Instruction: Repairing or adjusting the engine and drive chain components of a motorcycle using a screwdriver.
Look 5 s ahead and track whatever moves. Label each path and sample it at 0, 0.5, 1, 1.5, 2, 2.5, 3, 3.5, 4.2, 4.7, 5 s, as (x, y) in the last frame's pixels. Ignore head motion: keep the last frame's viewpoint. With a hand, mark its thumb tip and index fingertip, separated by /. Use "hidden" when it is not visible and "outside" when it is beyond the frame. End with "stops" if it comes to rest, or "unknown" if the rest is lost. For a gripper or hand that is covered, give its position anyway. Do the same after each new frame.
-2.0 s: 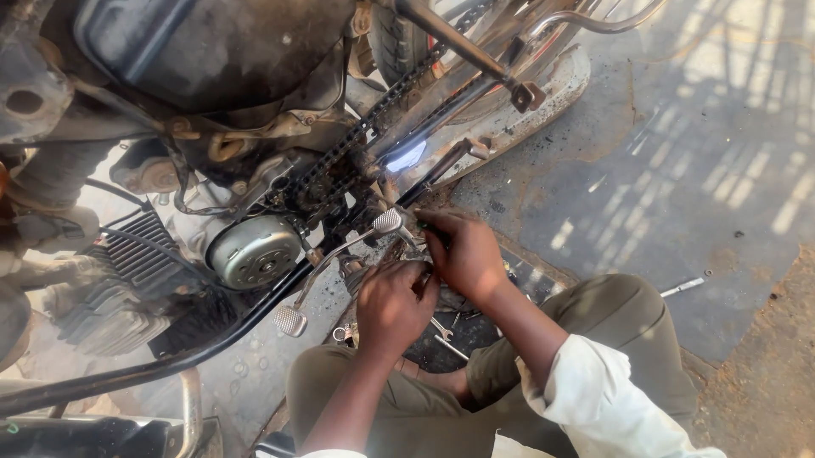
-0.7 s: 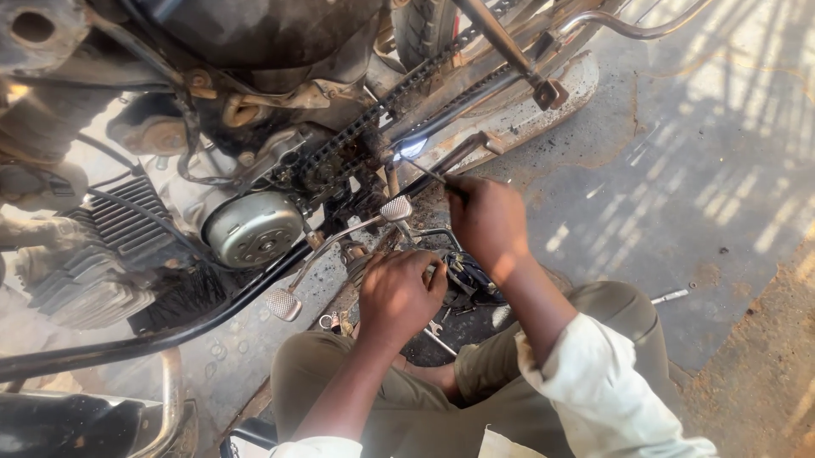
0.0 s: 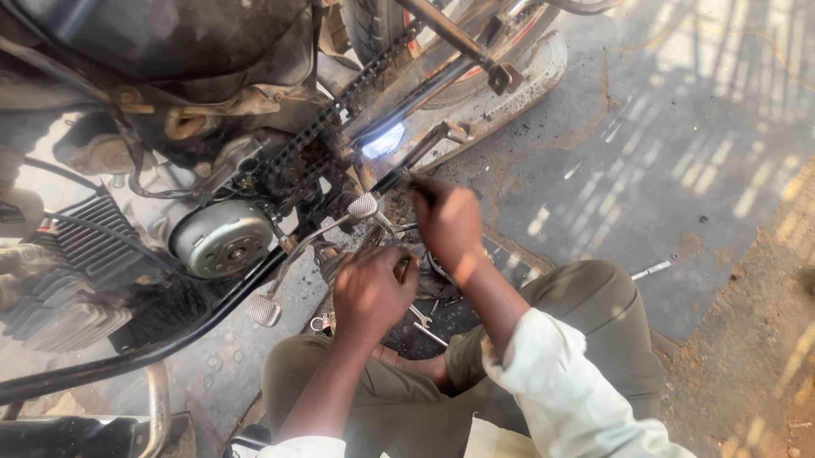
green-handled screwdriver: (410, 181) (412, 205) (467, 239) (386, 168) (388, 148) (381, 186) (349, 169) (328, 159) (337, 160) (370, 146) (381, 151)
left hand: (413, 265)/(406, 261) (410, 257)/(399, 258) (418, 248)/(406, 250) (418, 257)/(399, 255) (413, 262)/(395, 258) (409, 257)/(396, 257) (408, 258)/(398, 257) (412, 256)/(397, 246) (409, 256)/(394, 253) (415, 254)/(398, 246) (416, 255)/(400, 252)
right hand: (411, 196)/(409, 179) (421, 216)/(418, 197) (482, 248)/(478, 237) (395, 178)/(388, 162) (401, 160)/(394, 144) (398, 198)/(388, 179) (369, 182)/(359, 166) (343, 171)/(332, 154) (348, 173)/(345, 163) (377, 158)/(369, 144) (388, 166)/(382, 151)

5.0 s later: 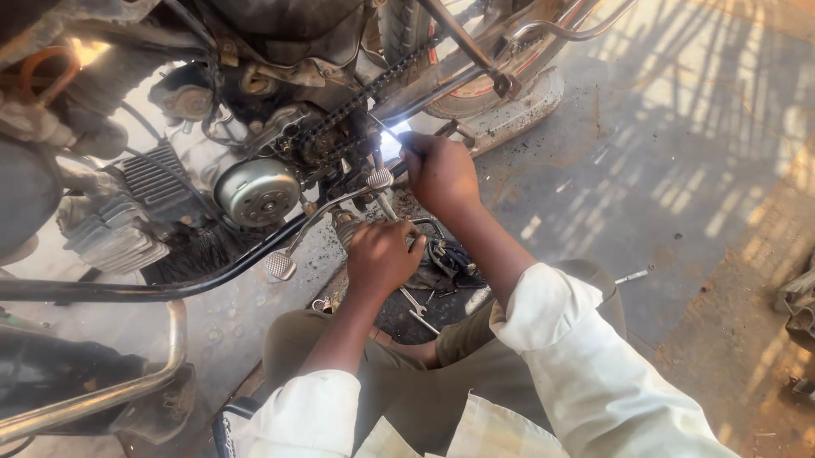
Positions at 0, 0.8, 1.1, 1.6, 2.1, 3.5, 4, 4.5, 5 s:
green-handled screwdriver: (401, 141) (386, 178) hidden hidden hidden hidden (387, 136) (413, 138) (435, 140)
left hand: (422, 240)/(407, 236) (424, 248)/(411, 222) (428, 245)/(415, 236) (428, 247)/(414, 238) (428, 245)/(414, 235) (422, 237)/(410, 233) (421, 239)/(409, 233) (412, 241)/(398, 235) (402, 239)/(389, 237)
right hand: (407, 155)/(402, 142) (391, 187)/(388, 188) (422, 127)/(415, 133) (392, 76)/(408, 94) (385, 83)/(383, 83) (401, 106)/(404, 109) (389, 149)/(391, 146) (398, 171)/(399, 165) (430, 161)/(433, 155)

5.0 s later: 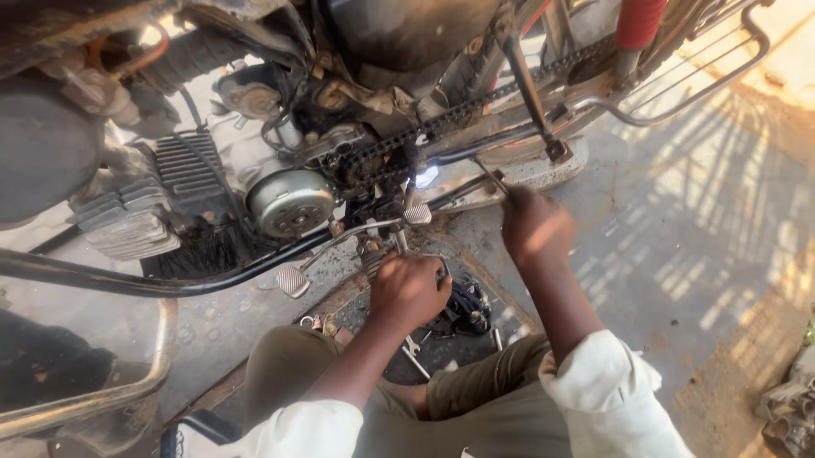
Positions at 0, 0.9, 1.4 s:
green-handled screwdriver: (504, 190) (493, 302) (510, 192)
left hand: (449, 279)/(434, 273) (456, 286)/(444, 273) (469, 273)/(457, 269)
right hand: (496, 208)/(498, 203) (497, 312)/(496, 302) (512, 199)/(503, 202)

